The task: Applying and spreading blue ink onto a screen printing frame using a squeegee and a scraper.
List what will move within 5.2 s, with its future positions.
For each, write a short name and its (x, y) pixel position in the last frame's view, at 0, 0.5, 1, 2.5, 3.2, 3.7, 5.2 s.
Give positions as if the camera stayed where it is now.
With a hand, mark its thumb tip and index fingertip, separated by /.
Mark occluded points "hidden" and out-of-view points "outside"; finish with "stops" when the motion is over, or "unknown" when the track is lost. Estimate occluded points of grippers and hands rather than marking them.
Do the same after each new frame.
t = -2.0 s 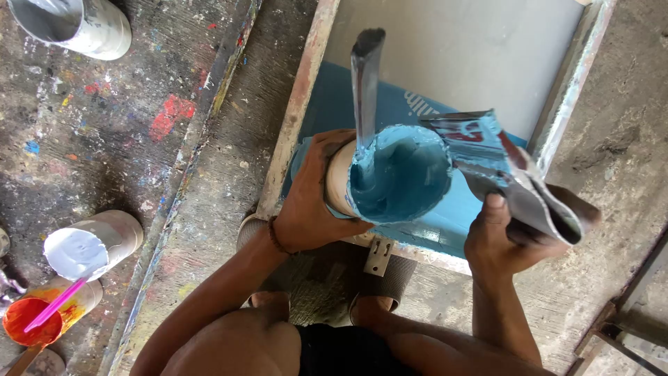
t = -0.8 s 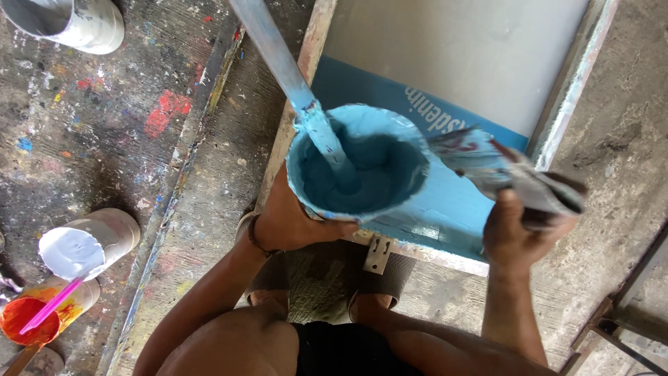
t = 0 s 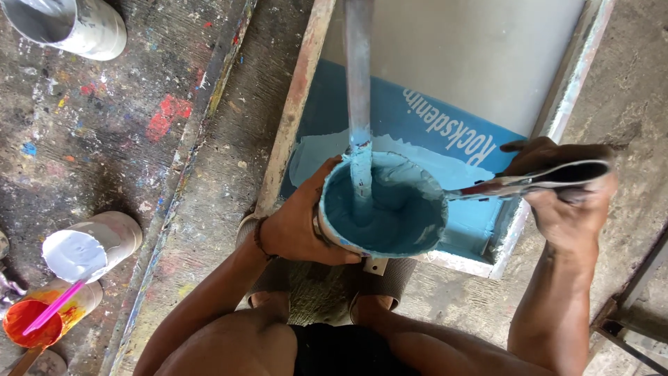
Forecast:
white cup of blue ink with stirring stick: (382, 206) (409, 232) (400, 220) (268, 154) (288, 154) (294, 157) (285, 150)
metal-handled squeegee with red blade: (532, 182) (557, 183) (471, 163) (463, 252) (462, 244) (407, 227) (357, 207)
left hand: (352, 262)/(352, 156) (377, 278)/(396, 191) (363, 273)/(367, 166) (295, 228)/(256, 165) (311, 218)/(293, 174) (305, 218)/(294, 171) (301, 215)/(279, 158)
right hand: (520, 194)/(541, 168) (553, 168)/(527, 121) (477, 163)/(446, 143) (468, 266)/(470, 259) (469, 258)/(469, 251) (412, 245)/(413, 236) (368, 214)/(368, 205)

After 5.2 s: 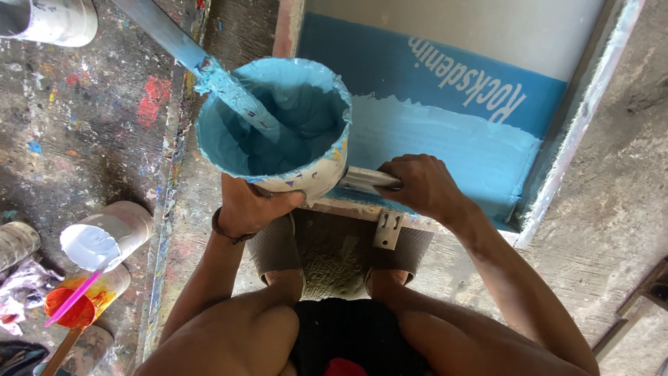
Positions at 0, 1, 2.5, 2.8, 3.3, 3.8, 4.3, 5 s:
white cup of blue ink with stirring stick: (274, 127) (279, 126) (268, 122) (267, 123) (271, 124) (268, 125) (318, 146) (362, 189)
metal-handled squeegee with red blade: (367, 181) (392, 160) (357, 158) (364, 154) (363, 171) (385, 162) (577, 147) (473, 167)
left hand: (299, 198)/(270, 137) (307, 196)/(272, 128) (293, 193)/(248, 126) (292, 194)/(246, 125) (296, 195)/(254, 126) (293, 194)/(251, 126) (320, 214)/(280, 119) (339, 250)/(323, 137)
right hand: (380, 188)/(380, 178) (399, 166)/(413, 170) (347, 168)/(346, 145) (369, 162)/(369, 145) (367, 182)/(373, 171) (397, 167)/(402, 164) (555, 171)/(654, 131) (464, 179)/(493, 146)

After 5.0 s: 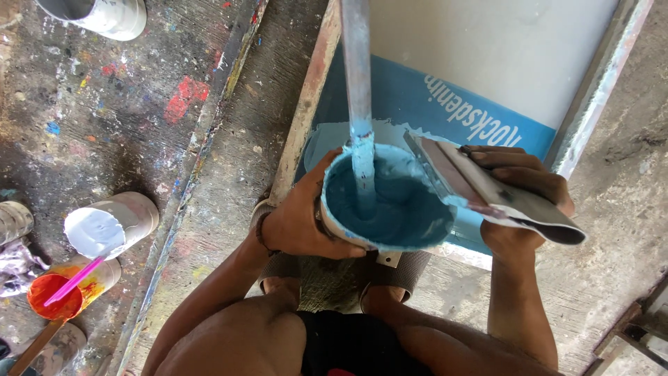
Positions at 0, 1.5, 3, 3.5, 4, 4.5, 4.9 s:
white cup of blue ink with stirring stick: (386, 200) (364, 208) (306, 132) (359, 123) (354, 139) (352, 143) (351, 144)
metal-handled squeegee with red blade: (488, 190) (502, 170) (415, 204) (410, 203) (443, 204) (438, 215) (472, 216)
left hand: (358, 254)/(356, 150) (324, 263)/(345, 169) (325, 209)/(307, 159) (360, 205)/(355, 150) (357, 216)/(352, 157) (354, 215)/(350, 158) (355, 214)/(351, 163)
right hand: (480, 199)/(507, 174) (497, 187)/(515, 137) (426, 212)/(424, 200) (417, 201)/(410, 178) (456, 208)/(454, 197) (450, 215)/(442, 189) (488, 222)/(484, 205)

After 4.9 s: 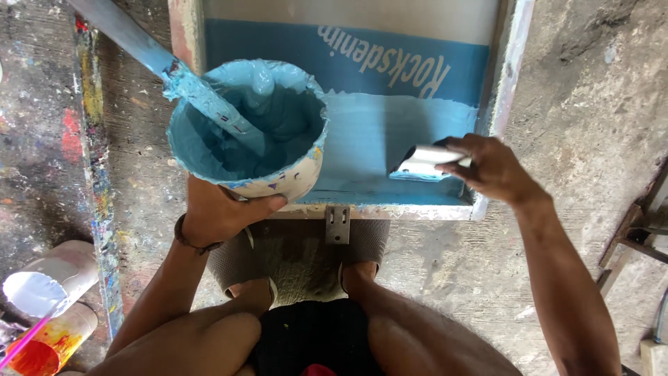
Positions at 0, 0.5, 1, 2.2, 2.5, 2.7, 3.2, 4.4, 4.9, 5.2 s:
white cup of blue ink with stirring stick: (249, 129) (249, 133) (262, 132) (269, 147) (291, 156) (297, 162) (308, 172) (331, 227) (334, 231) (328, 227)
metal-handled squeegee with red blade: (428, 163) (427, 182) (436, 175) (480, 152) (542, 113) (521, 117) (440, 148) (525, 147) (483, 147) (466, 144)
left hand: (279, 203)/(258, 150) (276, 203)/(252, 148) (278, 202)/(248, 137) (290, 216)/(230, 119) (299, 229)/(238, 118) (301, 238)/(253, 121) (300, 248)/(273, 131) (301, 285)/(322, 177) (300, 288)/(326, 184) (295, 287)/(318, 179)
right hand: (445, 165)/(437, 149) (440, 181)/(436, 168) (454, 173)/(436, 150) (501, 167)/(494, 140) (536, 143)/(584, 118) (504, 132)/(575, 116) (417, 149)/(477, 133) (560, 141)/(549, 64) (484, 159)/(491, 88) (465, 150)/(466, 123)

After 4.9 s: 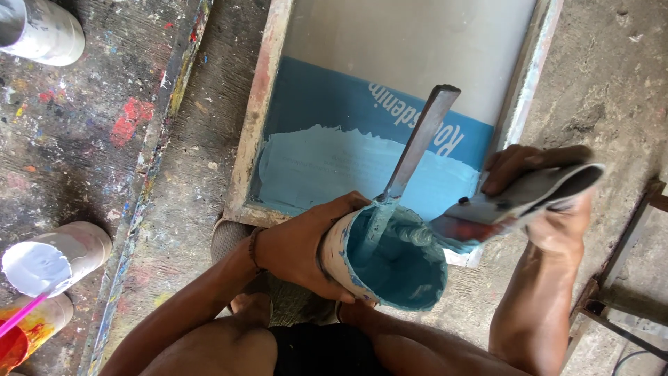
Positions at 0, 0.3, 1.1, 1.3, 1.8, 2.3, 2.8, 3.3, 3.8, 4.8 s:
white cup of blue ink with stirring stick: (386, 256) (383, 251) (394, 257) (390, 251) (340, 199) (339, 196) (339, 196) (340, 196) (335, 192) (375, 218)
metal-handled squeegee with red blade: (517, 207) (496, 202) (461, 198) (440, 196) (521, 211) (500, 223) (487, 193) (474, 186) (516, 196) (476, 227)
left hand: (349, 302)/(382, 213) (346, 300)/(377, 208) (355, 303)/(389, 212) (352, 299)/(381, 209) (321, 258)/(321, 168) (322, 254)/(322, 172) (326, 259)/(332, 208) (329, 258)/(335, 215) (320, 251)/(313, 164) (352, 274)/(360, 175)
right hand: (514, 217)/(531, 164) (491, 206)/(501, 185) (468, 168)/(425, 147) (443, 196)/(418, 181) (534, 229)/(545, 202) (500, 230)/(518, 231) (488, 195)/(501, 191) (470, 193)/(484, 186) (516, 197)/(531, 190) (528, 252)/(516, 240)

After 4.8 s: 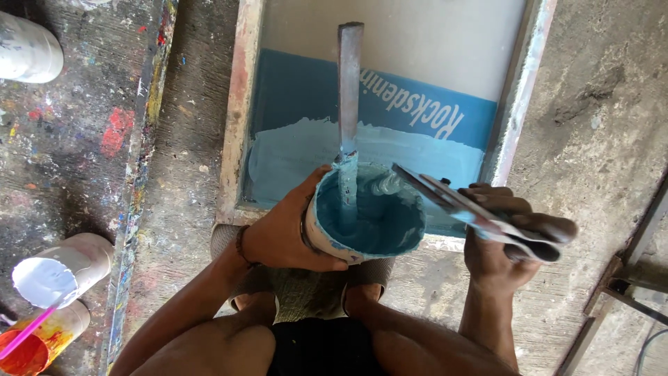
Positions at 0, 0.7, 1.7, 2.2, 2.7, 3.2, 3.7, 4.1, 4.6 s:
white cup of blue ink with stirring stick: (364, 211) (327, 187) (293, 167) (308, 171) (308, 171) (307, 171) (318, 174) (364, 199) (367, 208)
metal-handled squeegee with red blade: (475, 214) (494, 192) (444, 229) (470, 208) (475, 202) (446, 207) (499, 181) (515, 203) (470, 213)
left hand: (342, 270)/(346, 167) (316, 250)/(310, 166) (296, 232)/(289, 177) (306, 234)/(298, 161) (306, 233)/(300, 163) (306, 233)/(296, 161) (316, 234)/(292, 146) (344, 256)/(339, 156) (346, 264)/(351, 169)
right hand: (533, 239)/(520, 226) (501, 201)/(512, 194) (456, 240)/(446, 231) (491, 220)/(472, 215) (481, 210)/(466, 208) (452, 199)/(456, 206) (515, 192)/(508, 182) (514, 229)/(523, 212) (476, 230)/(486, 218)

